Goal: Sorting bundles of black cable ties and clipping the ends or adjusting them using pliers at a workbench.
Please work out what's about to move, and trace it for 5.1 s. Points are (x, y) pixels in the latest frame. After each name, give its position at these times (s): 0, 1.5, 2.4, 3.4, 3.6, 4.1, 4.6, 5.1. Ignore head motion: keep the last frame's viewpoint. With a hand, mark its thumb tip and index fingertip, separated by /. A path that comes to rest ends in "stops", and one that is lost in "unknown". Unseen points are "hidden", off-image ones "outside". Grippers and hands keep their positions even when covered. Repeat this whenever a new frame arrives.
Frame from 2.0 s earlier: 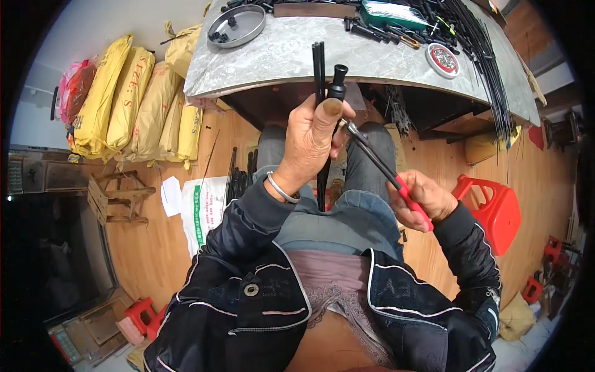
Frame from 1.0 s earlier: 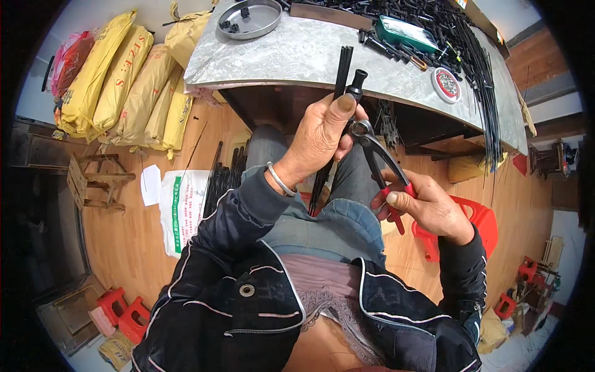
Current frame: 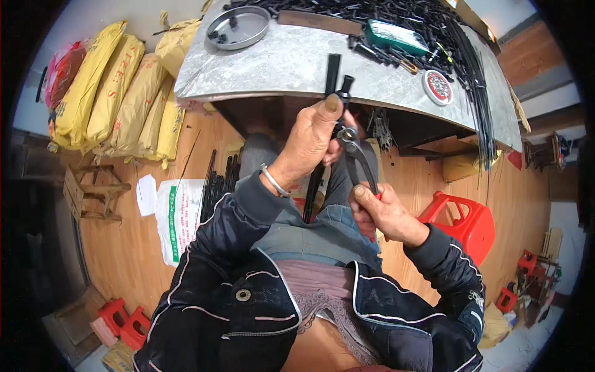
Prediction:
red-handled pincer pliers: (362, 177) (460, 76) (372, 113) (376, 122) (376, 123) (374, 122) (373, 115) (376, 186)
bundle of thin black rods: (324, 138) (333, 134) (313, 143) (318, 140) (319, 140) (318, 140) (317, 140) (322, 139)
left hand: (332, 98)/(349, 129) (340, 98)/(352, 121) (319, 112)/(336, 110) (329, 110)/(342, 110) (329, 110)/(341, 112) (330, 109)/(342, 114) (320, 98)/(341, 119) (327, 101)/(348, 136)
right hand: (354, 186)/(360, 208) (444, 70)/(439, 78) (346, 110)/(329, 120) (350, 117)/(341, 128) (350, 116)/(340, 127) (350, 116)/(339, 125) (353, 119)/(340, 119) (367, 199)/(353, 194)

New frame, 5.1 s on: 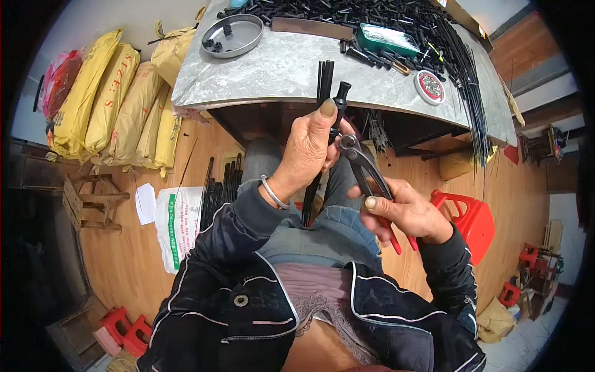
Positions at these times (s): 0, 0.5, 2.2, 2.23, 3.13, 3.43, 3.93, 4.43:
red-handled pincer pliers: (375, 186) (374, 182) (365, 80) (365, 78) (365, 84) stops
bundle of thin black rods: (322, 141) (319, 144) (261, 99) (259, 93) (347, 179) (335, 165) (330, 178) (340, 181)
left hand: (326, 104)/(347, 138) (324, 104)/(345, 138) (240, 42)/(256, 62) (227, 33)/(245, 54) (394, 164)/(387, 148) (348, 141)/(350, 130) (333, 127)/(336, 135) (336, 125)/(344, 141)
right hand: (366, 199)/(352, 194) (357, 194)/(359, 203) (341, 86)/(361, 79) (341, 87)/(362, 79) (333, 166)/(341, 164) (317, 162)/(330, 161) (339, 147)/(338, 154) (350, 153)/(350, 161)

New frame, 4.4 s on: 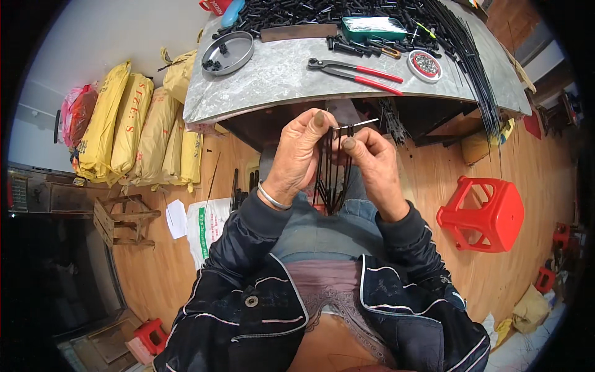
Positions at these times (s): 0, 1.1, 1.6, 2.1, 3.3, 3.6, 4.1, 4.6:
bundle of thin black rods: (335, 169) (299, 145) (298, 145) (313, 150) (317, 158) stops
small round black plastic cap: hidden hidden hidden (301, 96) (304, 110) (305, 110) (305, 108) (311, 105)
left hand: (317, 115)/(332, 130) (232, 53)/(228, 50) (238, 41)/(237, 42) (291, 98)/(293, 90) (297, 103)/(311, 102) (297, 104)/(312, 103) (297, 103)/(309, 100) (305, 106)/(312, 100)
right hand: (342, 141)/(345, 149) (312, 134)/(308, 129) (307, 129)/(304, 131) (310, 132)/(305, 134) (307, 138)/(306, 141) (308, 137)/(306, 140) (309, 135)/(306, 137) (310, 132)/(308, 136)

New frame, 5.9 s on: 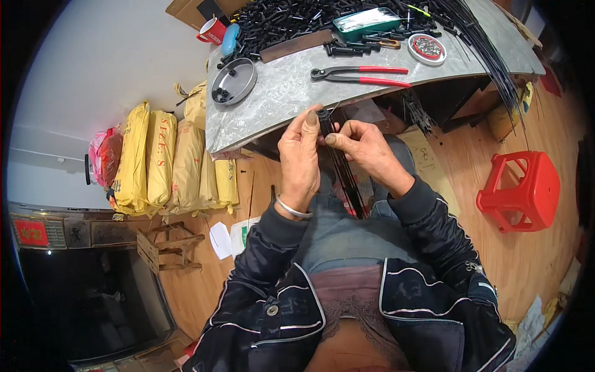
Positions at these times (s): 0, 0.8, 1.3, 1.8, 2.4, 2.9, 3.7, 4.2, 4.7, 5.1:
red-handled pincer pliers: (360, 75) (360, 75) (360, 75) (360, 75) (356, 72) (380, 108) (369, 177) (361, 175) (361, 165) (347, 187)
bundle of thin black rods: (343, 169) (340, 177) (339, 178) (324, 182) (315, 182) (309, 187) hidden hidden hidden hidden
small round black plastic cap: (323, 114) (317, 134) (316, 140) (311, 139) (306, 138) (302, 137) hidden hidden hidden hidden
left hand: (312, 117)/(323, 109) (329, 141)/(328, 133) (335, 149)/(336, 147) (286, 131)/(322, 141) (282, 132)/(319, 141) (277, 124)/(320, 133) (295, 121)/(327, 137) (277, 127)/(318, 138) (270, 132)/(314, 142) (268, 135)/(318, 147)
right hand: (327, 140)/(341, 148) (333, 147)/(341, 158) (337, 154)/(343, 164) (328, 137)/(327, 126) (359, 79)/(364, 70) (368, 107)/(371, 108) (375, 202)/(367, 186) (376, 193)/(370, 185) (373, 193)/(371, 179) (352, 202)/(346, 212)

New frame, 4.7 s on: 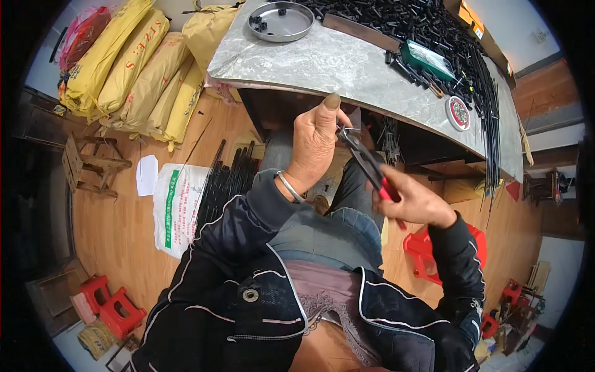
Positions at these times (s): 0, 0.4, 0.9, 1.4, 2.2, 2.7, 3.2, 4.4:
red-handled pincer pliers: (376, 175) (363, 190) (373, 192) (374, 197) (465, 105) (459, 100) (462, 96) (369, 124)
bundle of thin black rods: hidden hidden hidden hidden (345, 162) (368, 156) (357, 175) (325, 173)
small round black plastic cap: hidden hidden hidden hidden (349, 122) (360, 106) (353, 124) hidden
left hand: (333, 98)/(348, 130) (333, 100)/(353, 139) (349, 108)/(360, 148) (355, 109)/(363, 151) (341, 94)/(366, 128) (359, 97)/(375, 109) (350, 115)/(366, 122) (323, 124)/(340, 119)
right hand: (375, 205)/(376, 191) (364, 207)/(346, 212) (374, 204)/(355, 206) (372, 195)/(352, 218) (463, 112)/(465, 107) (459, 108)/(462, 107) (462, 106)/(464, 101) (357, 113)/(347, 129)

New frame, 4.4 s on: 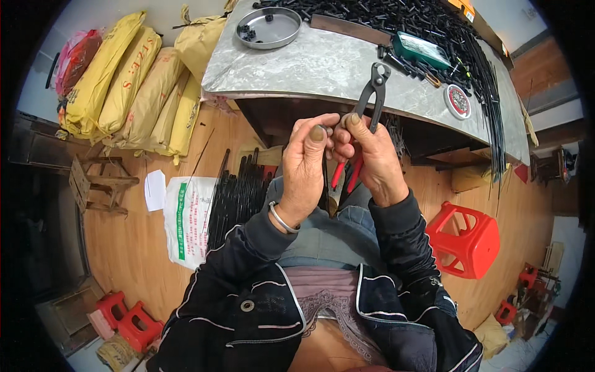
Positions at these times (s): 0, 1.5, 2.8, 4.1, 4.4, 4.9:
red-handled pincer pliers: (364, 123) (368, 127) (374, 130) (371, 135) (372, 137) (372, 142)
bundle of thin black rods: (325, 177) (355, 183) (355, 182) (355, 186) (356, 188) (337, 192)
left hand: (318, 128)/(336, 121) (336, 131)/(350, 123) (341, 136)/(353, 126) (343, 142)/(353, 129) stops
right hand: (352, 113)/(344, 130) (350, 127)/(344, 136) (350, 130)/(346, 138) (352, 130)/(346, 141) (353, 131)/(347, 144) (347, 144)/(341, 145)

